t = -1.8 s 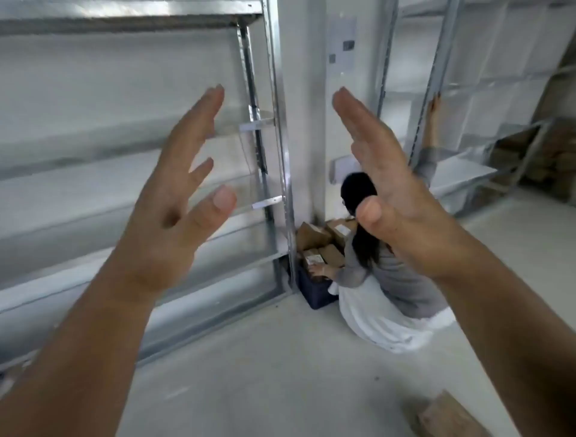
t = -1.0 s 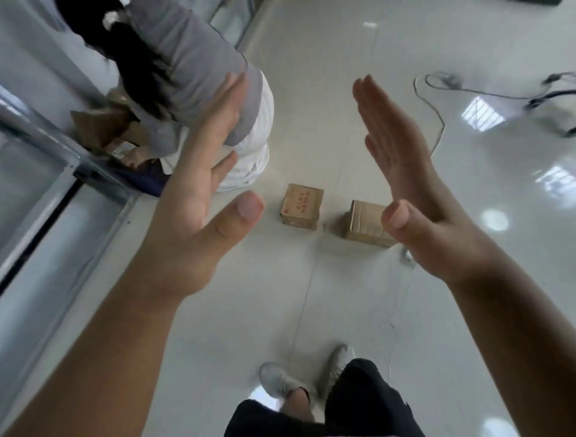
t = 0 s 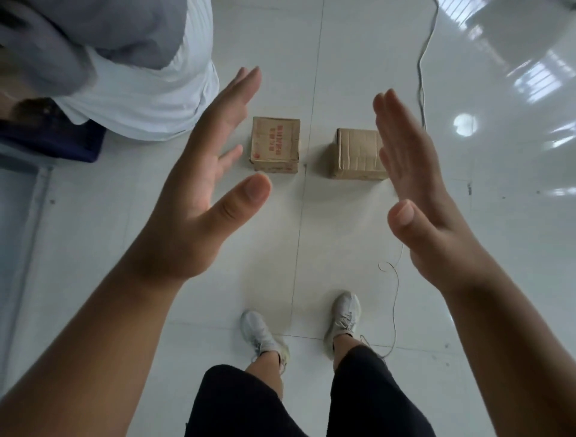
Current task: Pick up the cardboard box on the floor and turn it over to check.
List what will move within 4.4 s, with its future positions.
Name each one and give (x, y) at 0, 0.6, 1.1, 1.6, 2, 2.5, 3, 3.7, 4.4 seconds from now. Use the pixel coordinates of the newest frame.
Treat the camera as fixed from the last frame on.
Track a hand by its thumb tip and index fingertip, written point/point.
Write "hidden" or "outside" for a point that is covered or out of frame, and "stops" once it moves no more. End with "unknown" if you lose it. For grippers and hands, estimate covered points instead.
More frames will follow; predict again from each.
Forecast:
small cardboard box with red print: (275, 144) (275, 144) (275, 144) (270, 150) (270, 163) (269, 170) (271, 167) (273, 174) (268, 180)
left hand: (274, 170)/(253, 81) (275, 132)/(269, 96) (259, 155)/(256, 136) (262, 152)/(250, 134) (259, 172)/(248, 149) (257, 180)/(247, 156) (254, 168)/(255, 163) (253, 179)/(249, 160) (256, 197)/(246, 166)
right hand: (381, 193)/(380, 107) (323, 138)/(335, 107) (284, 160)/(298, 143) (275, 158)/(284, 142) (280, 174)/(295, 156) (281, 181)/(285, 163) (288, 174)/(292, 171) (287, 182)/(296, 166) (277, 198)/(294, 169)

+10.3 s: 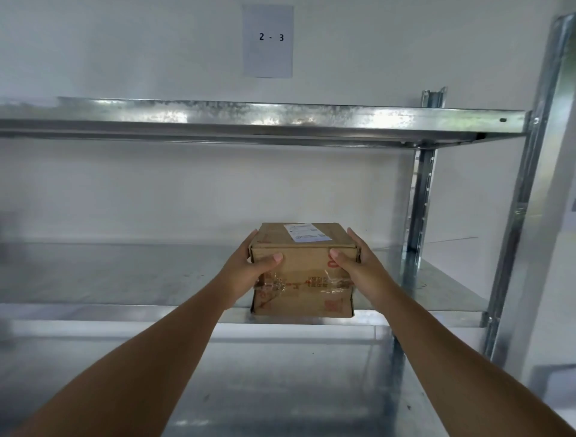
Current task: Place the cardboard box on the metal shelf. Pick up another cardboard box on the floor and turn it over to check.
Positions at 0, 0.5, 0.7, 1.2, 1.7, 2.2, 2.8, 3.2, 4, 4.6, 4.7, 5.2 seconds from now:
left hand: (285, 256)/(268, 230) (281, 253)/(271, 232) (282, 253)/(269, 230) (240, 244)/(211, 176) (241, 353)/(178, 194) unknown
right hand: (327, 252)/(344, 228) (328, 246)/(339, 226) (328, 246)/(341, 226) (355, 248)/(362, 174) (493, 405)/(413, 176) unknown

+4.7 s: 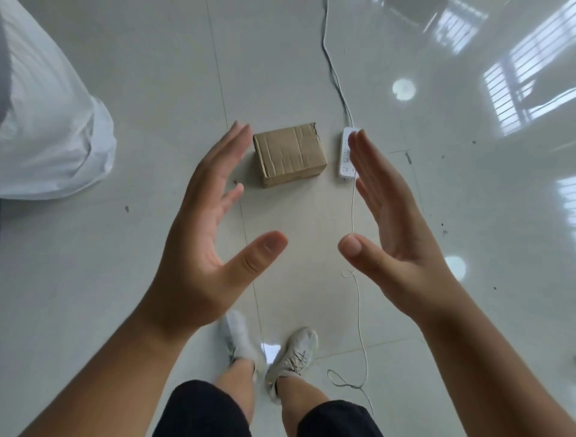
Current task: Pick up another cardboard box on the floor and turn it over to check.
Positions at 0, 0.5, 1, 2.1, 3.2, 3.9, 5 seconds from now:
larger plain creased cardboard box: (289, 154) (289, 154) (289, 154) (282, 162) (273, 160) stops
left hand: (284, 227)/(250, 138) (272, 113)/(254, 68) (285, 149)/(272, 130) (268, 167)/(248, 150) (265, 183)/(245, 159) stops
right hand: (340, 230)/(359, 142) (322, 103)/(335, 70) (313, 141)/(319, 123) (299, 162)/(308, 141) (294, 174)/(303, 146) (294, 177)/(303, 145) (296, 178)/(301, 148)

